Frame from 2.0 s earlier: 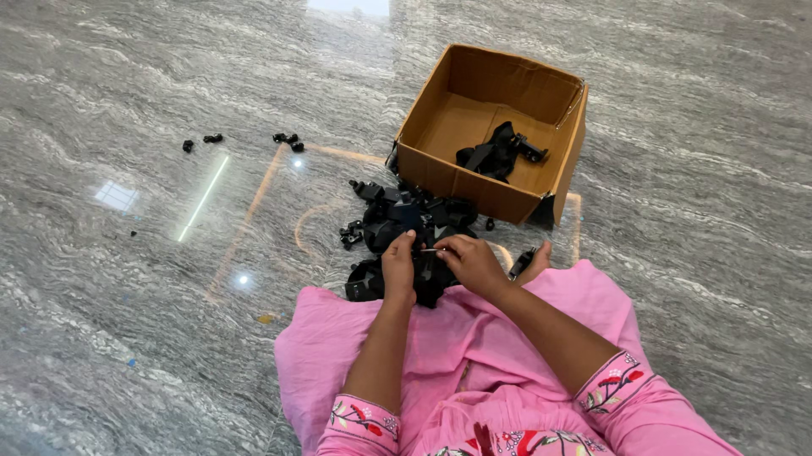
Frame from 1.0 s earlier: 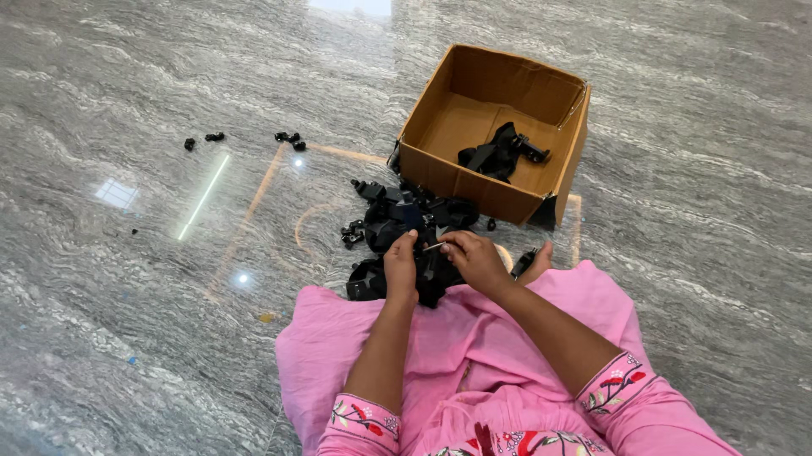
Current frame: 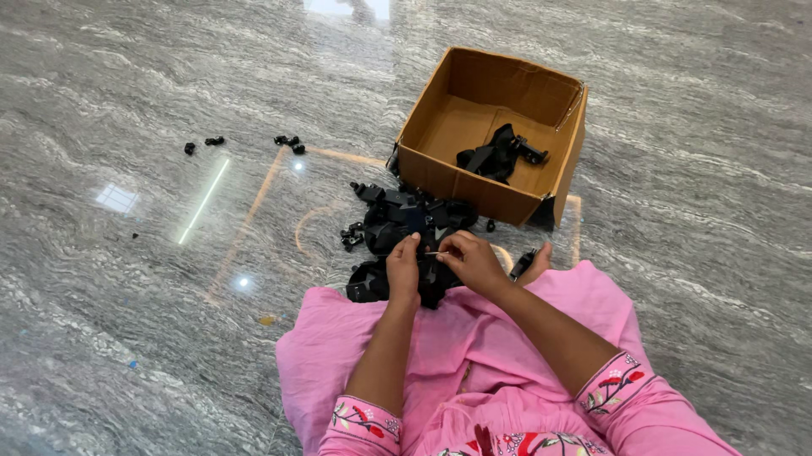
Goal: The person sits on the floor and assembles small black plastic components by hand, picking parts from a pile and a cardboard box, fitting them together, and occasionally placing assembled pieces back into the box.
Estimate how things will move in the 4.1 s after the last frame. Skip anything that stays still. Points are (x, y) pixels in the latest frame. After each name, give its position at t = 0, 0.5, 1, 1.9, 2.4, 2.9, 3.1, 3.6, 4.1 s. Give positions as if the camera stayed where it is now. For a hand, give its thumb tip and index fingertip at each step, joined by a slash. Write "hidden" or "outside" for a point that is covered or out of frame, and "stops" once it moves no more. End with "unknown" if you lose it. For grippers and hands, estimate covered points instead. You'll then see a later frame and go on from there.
black plastic phone clamp: (415, 222) (415, 227) (420, 232) (396, 239) (399, 237) (399, 240) (399, 240) (406, 240) (423, 235)
left hand: (415, 234)/(422, 236) (412, 240)/(418, 233) (415, 243)/(423, 237) (393, 245)/(413, 229) (396, 244)/(413, 229) (399, 247)/(414, 230) (400, 250)/(413, 230) (403, 250)/(413, 231) (420, 249)/(424, 239)

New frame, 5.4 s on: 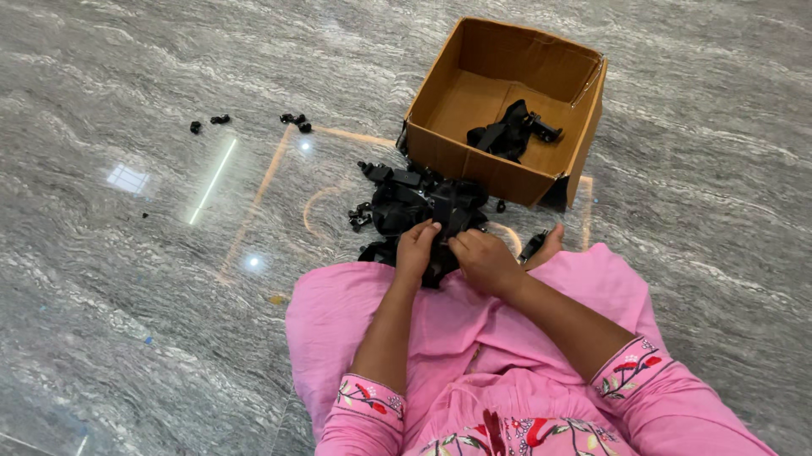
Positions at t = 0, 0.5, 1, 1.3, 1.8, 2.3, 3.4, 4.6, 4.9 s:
right hand: (458, 256)/(451, 243) (455, 246)/(453, 258) (458, 256)/(454, 247) (452, 250)/(455, 245) (454, 248)/(453, 258) (451, 251)/(454, 245) (452, 245)/(454, 244) stops

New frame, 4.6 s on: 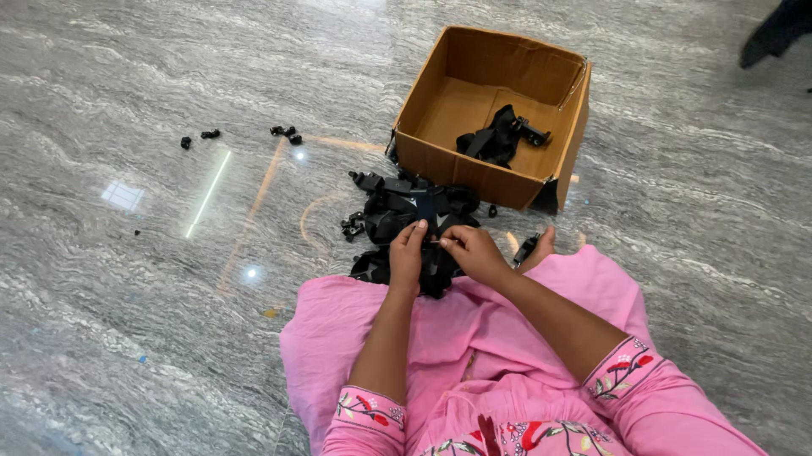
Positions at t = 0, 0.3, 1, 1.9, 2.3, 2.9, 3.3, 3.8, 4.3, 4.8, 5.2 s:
black plastic phone clamp: (425, 209) (424, 210) (425, 210) (420, 213) (406, 216) (409, 219) (405, 224) (421, 218) (436, 219) (447, 216) (435, 220)
left hand: (422, 222)/(431, 223) (422, 225)/(425, 217) (423, 225)/(423, 217) (414, 225)/(423, 215) (400, 229)/(421, 214) (401, 230)/(421, 214) (403, 235)/(419, 215) (421, 237)/(425, 221) (433, 232)/(428, 217) stops
right hand: (443, 242)/(445, 241) (440, 246)/(445, 242) (440, 243)/(442, 238) (442, 241)/(443, 235) (449, 237)/(447, 231) (446, 244)/(444, 236) (445, 247)/(442, 241) (444, 246)/(444, 236) (443, 252)/(445, 244) (446, 251)/(445, 250) (447, 273)/(447, 253)

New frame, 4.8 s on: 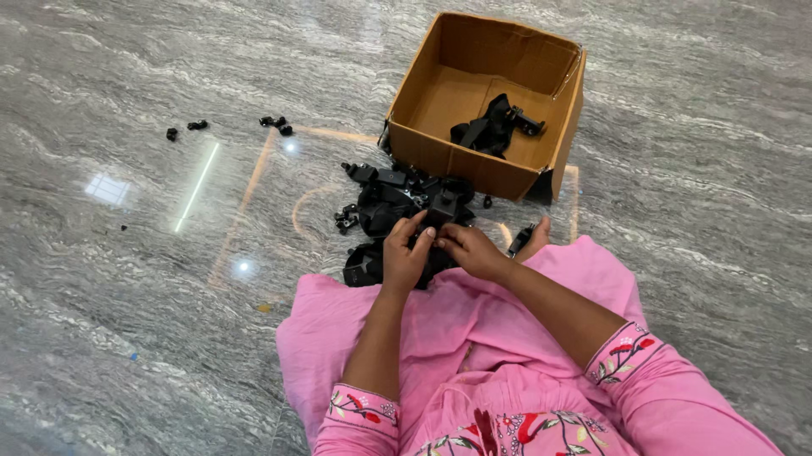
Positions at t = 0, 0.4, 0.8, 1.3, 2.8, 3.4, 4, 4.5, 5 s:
black plastic phone clamp: (441, 209) (430, 213) (435, 212) (407, 202) (411, 208) (422, 212) (417, 210) (405, 205) (399, 205)
left hand: (431, 229)/(426, 212) (427, 228)/(425, 215) (438, 230)/(423, 215) (409, 219)/(409, 216) (416, 223)/(420, 223) (427, 228)/(424, 227) (426, 227)/(420, 223) (413, 225)/(405, 215) (396, 220)/(410, 217)
right hand: (441, 244)/(440, 244) (442, 266)/(443, 246) (441, 240)/(442, 241) (435, 242)/(428, 231) (433, 242)/(443, 245) (435, 246)/(443, 244) (434, 238)/(440, 240) (429, 244)/(427, 234) (432, 245)/(426, 240)

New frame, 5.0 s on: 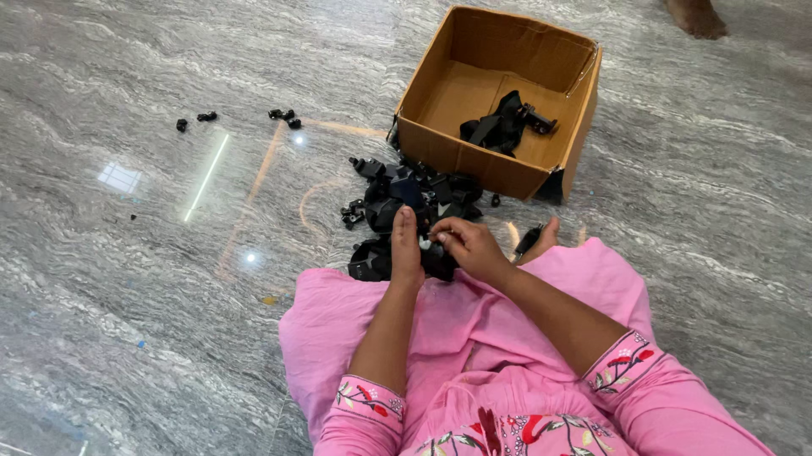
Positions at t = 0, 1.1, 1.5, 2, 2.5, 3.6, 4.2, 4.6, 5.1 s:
black plastic phone clamp: (409, 195) (414, 206) (404, 211) (407, 216) (404, 212) (409, 225) (349, 237) (353, 228) (362, 228)
black elastic strap with mount: (438, 258) (440, 260) (437, 258) (438, 259) (448, 260) (439, 274) (472, 226) (472, 218) (455, 238)
metal thumbscrew with black knob: (438, 236) (454, 227) (455, 229) (448, 228) (463, 228) hidden hidden hidden (471, 185)
left hand: (406, 210)/(419, 207) (402, 212)/(429, 204) (405, 217)/(424, 204) (407, 223)/(423, 202) (395, 215)/(432, 196) (394, 218)/(413, 214) (348, 232)/(364, 235) (370, 227)/(366, 228) (376, 232)/(364, 232)
right hand: (442, 236)/(436, 231) (455, 231)/(452, 223) (457, 233)/(452, 224) (455, 233)/(451, 220) (472, 226)/(457, 224) (425, 260)/(431, 234) (472, 191)/(481, 177) (481, 184)/(487, 169) (467, 214)/(464, 196)

